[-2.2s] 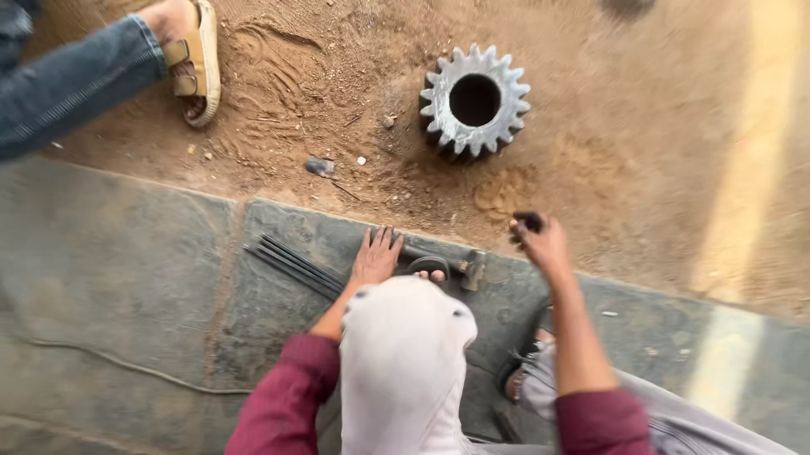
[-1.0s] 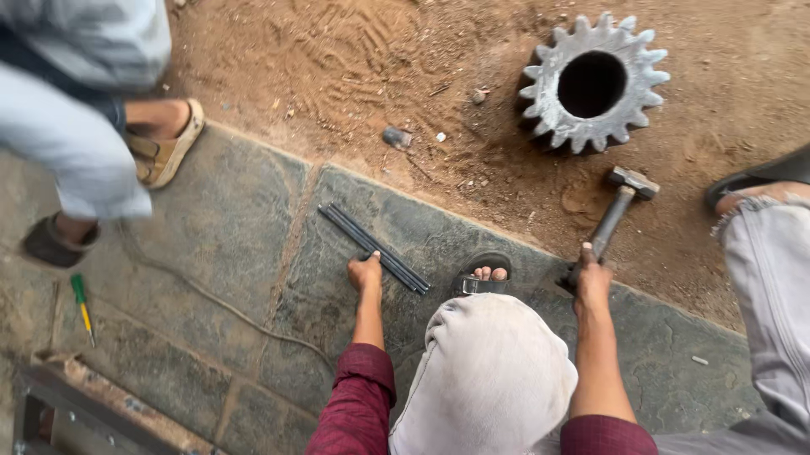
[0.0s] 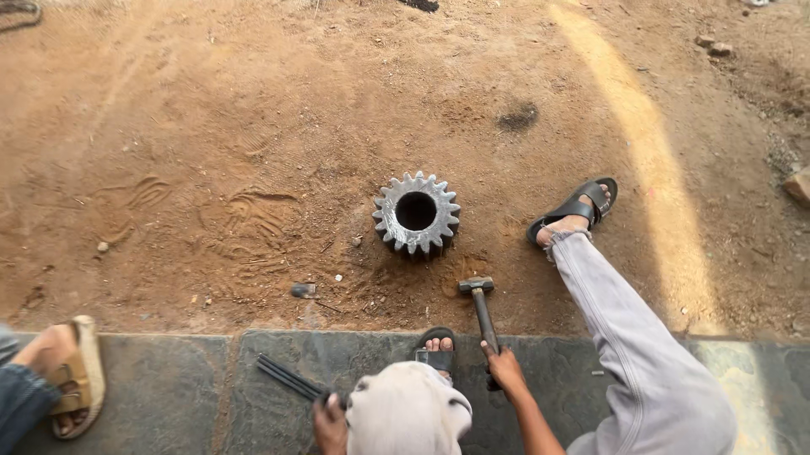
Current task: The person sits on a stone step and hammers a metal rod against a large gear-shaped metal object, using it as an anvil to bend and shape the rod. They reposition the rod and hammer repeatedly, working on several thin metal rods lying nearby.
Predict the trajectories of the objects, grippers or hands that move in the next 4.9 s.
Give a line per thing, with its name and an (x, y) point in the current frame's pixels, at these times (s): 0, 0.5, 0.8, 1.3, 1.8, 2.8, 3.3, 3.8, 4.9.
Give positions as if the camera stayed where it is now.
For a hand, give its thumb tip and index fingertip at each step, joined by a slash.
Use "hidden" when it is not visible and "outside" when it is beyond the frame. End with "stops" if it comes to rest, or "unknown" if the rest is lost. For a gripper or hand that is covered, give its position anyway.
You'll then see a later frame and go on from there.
short sledge hammer: (483, 318) (487, 324) (488, 333) (490, 340) (485, 342) (532, 253) (507, 252) (508, 239) (502, 331)
thin metal rod: (308, 391) (425, 241) (437, 237) (435, 215) (435, 213) (471, 223) (460, 240) (452, 268) (459, 233)
left hand: (334, 383)/(326, 379) (420, 281)/(415, 280) (440, 265)/(453, 271) (437, 233)/(457, 232) (435, 231)/(463, 230) (457, 274)/(458, 281) (449, 290)/(450, 299) (436, 315)/(440, 324) (461, 250)/(482, 249)
right hand: (484, 339)/(490, 355) (485, 352)/(493, 368) (484, 361)/(491, 379) (482, 371)/(489, 384) (480, 354)/(470, 365) (507, 296)/(507, 290) (493, 288)/(503, 293) (492, 275)/(501, 283) (490, 332)/(501, 349)

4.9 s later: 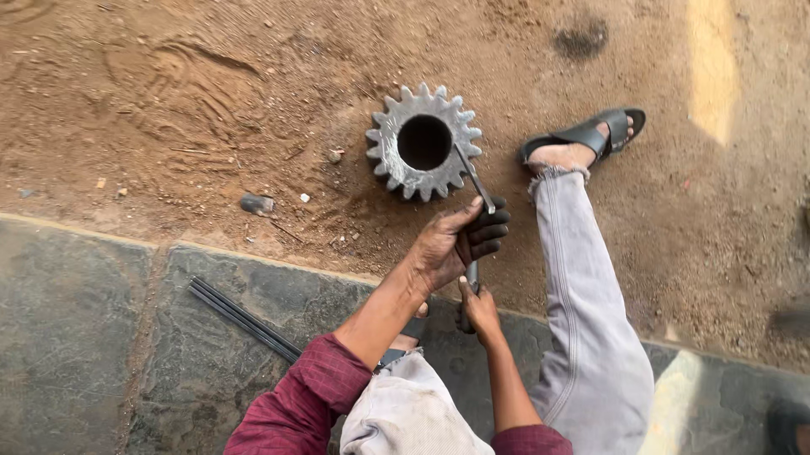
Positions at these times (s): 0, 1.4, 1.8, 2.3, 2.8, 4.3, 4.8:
short sledge hammer: (472, 276) (535, 228) (500, 202) (489, 229) (488, 243) (515, 211) (483, 200)
thin metal rod: (473, 177) (460, 148) (461, 159) (452, 201) (471, 200) (462, 170) (435, 203)
left hand: (471, 201)/(497, 205) (450, 200)/(443, 217) (445, 213)/(438, 230) (426, 246)/(427, 263) (461, 241)/(487, 249) (434, 219)/(430, 225) (407, 250)/(404, 256)
right hand: (462, 278)/(466, 294) (506, 283)/(500, 284) (489, 250)/(489, 262) (477, 265)/(483, 285) (475, 278)/(467, 293) (491, 263)/(492, 266) (470, 242)/(487, 254)

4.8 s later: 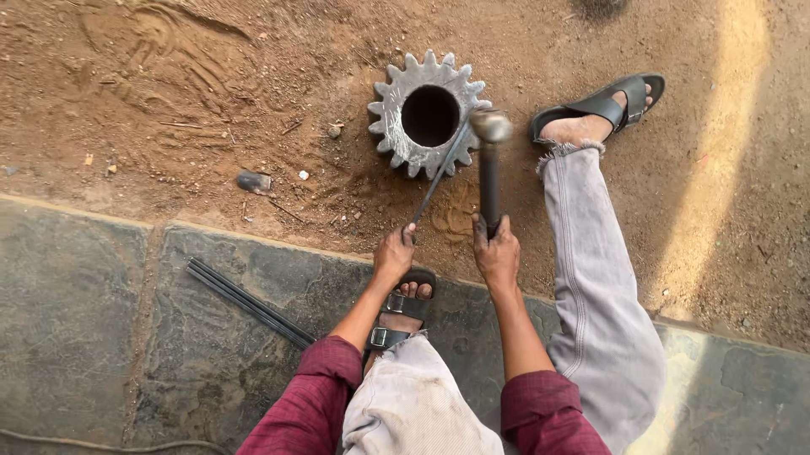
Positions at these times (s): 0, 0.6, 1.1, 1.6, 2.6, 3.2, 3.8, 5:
short sledge hammer: (489, 171) (487, 251) (487, 258) (485, 258) (484, 161) (477, 225) (478, 236) (472, 272)
thin metal rod: (438, 174) (480, 157) (487, 152) (485, 156) (433, 184) (403, 196) (463, 134) (496, 144)
left hand: (409, 224)/(406, 230) (476, 187)/(499, 195) (485, 179)/(499, 192) (482, 181)/(499, 196) (407, 233)/(401, 235) (375, 237)/(371, 224) (438, 177)/(433, 184) (496, 168)/(512, 179)
right hand: (475, 215)/(492, 227) (475, 248)/(480, 270) (475, 258)/(477, 275) (473, 254)/(471, 271) (477, 201)/(497, 220) (465, 241)/(475, 261) (471, 248)/(457, 274) (478, 255)/(462, 273)

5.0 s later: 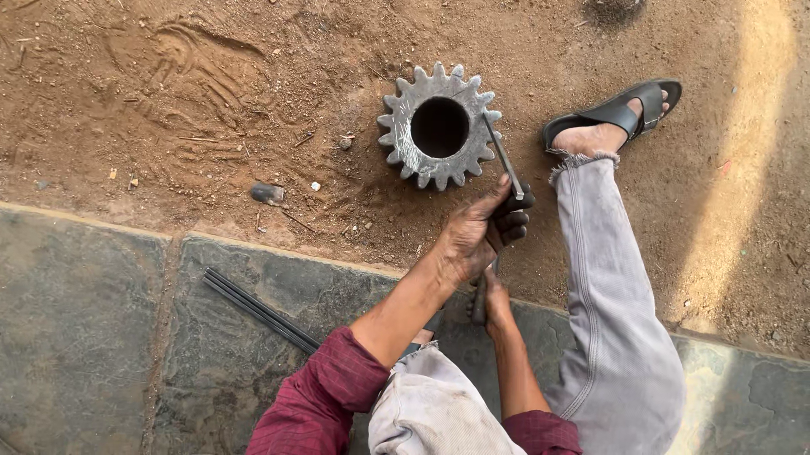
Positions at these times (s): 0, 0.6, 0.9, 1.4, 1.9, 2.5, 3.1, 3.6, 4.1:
short sledge hammer: (483, 281) (545, 195) (507, 187) (495, 234) (497, 261) (498, 267) (497, 269) (501, 230) (515, 191)
thin metal rod: (502, 154) (474, 140) (470, 156) (472, 195) (493, 161) (497, 163) (493, 164) (480, 163) (474, 132)
left hand: (504, 179)/(520, 189) (457, 196)/(454, 201) (451, 212)/(449, 220) (461, 242)/(479, 255) (490, 188)/(520, 194) (498, 190)/(518, 201) (490, 193)/(522, 197) (473, 212)/(489, 224) (455, 194)/(458, 207)
right hand: (490, 264)/(473, 281) (521, 253)/(515, 261) (489, 226)/(510, 233) (483, 272)/(495, 274) (484, 268)/(495, 282) (485, 273)/(497, 282) (483, 273)/(493, 281) (488, 263)/(487, 286) (494, 241)/(503, 246)

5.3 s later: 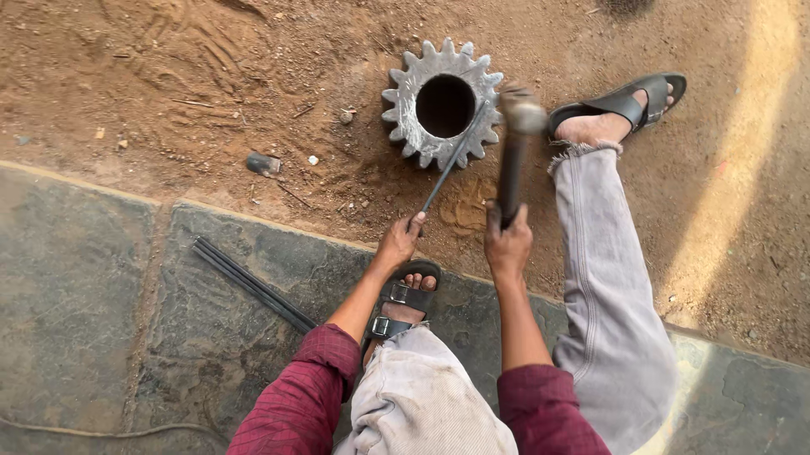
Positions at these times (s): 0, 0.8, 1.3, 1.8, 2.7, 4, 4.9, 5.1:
short sledge hammer: (513, 158) (490, 223) (485, 228) (485, 228) (481, 247) (511, 217) (523, 213) (524, 212)
thin metal rod: (451, 162) (471, 152) (456, 163) (456, 180) (508, 184) (449, 188) (221, 294) (170, 332)
left hand: (422, 212)/(421, 225) (450, 203)/(455, 220) (434, 205)/(435, 214) (434, 206)/(442, 216) (500, 184)/(519, 201) (427, 212)/(419, 216) (263, 302)/(266, 301) (248, 334)/(214, 349)
right hand: (491, 204)/(504, 214) (476, 240)/(468, 264) (706, 425)/(733, 373) (713, 375)/(727, 324) (461, 260)/(481, 248) (491, 245)/(493, 259) (493, 227)/(496, 235) (482, 209)/(484, 223)

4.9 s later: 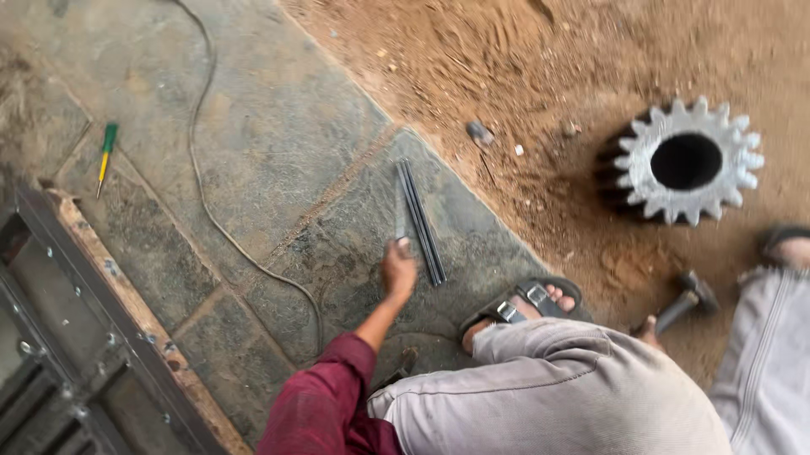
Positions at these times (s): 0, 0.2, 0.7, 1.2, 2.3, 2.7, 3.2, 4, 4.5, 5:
short sledge hammer: (673, 312) (678, 311) (661, 319) (662, 312) (657, 316) (653, 326) (649, 333) (646, 331) (644, 330) (717, 315)
thin metal rod: (400, 217) (347, 223) (347, 239) stops
thin metal rod: hidden hidden (412, 229) (420, 221) (657, 199) (657, 213) hidden hidden (617, 254) (606, 246)
left hand: (402, 246)/(402, 247) (373, 264)/(345, 258) (430, 253)/(410, 256) (444, 233)/(448, 230) (626, 219)/(621, 216) (616, 249)/(606, 255) (710, 263)/(725, 277) (714, 266)/(721, 279) (617, 256)/(615, 264) (605, 248)/(597, 252)
right hand: (634, 307)/(631, 316) (635, 283)/(627, 298) (639, 315)/(621, 339) (641, 304)/(619, 327) (639, 307)/(608, 335) (635, 318)/(615, 346) (631, 333)/(613, 347) (627, 334)/(610, 346) (632, 337)/(599, 345) (693, 318)/(700, 320)

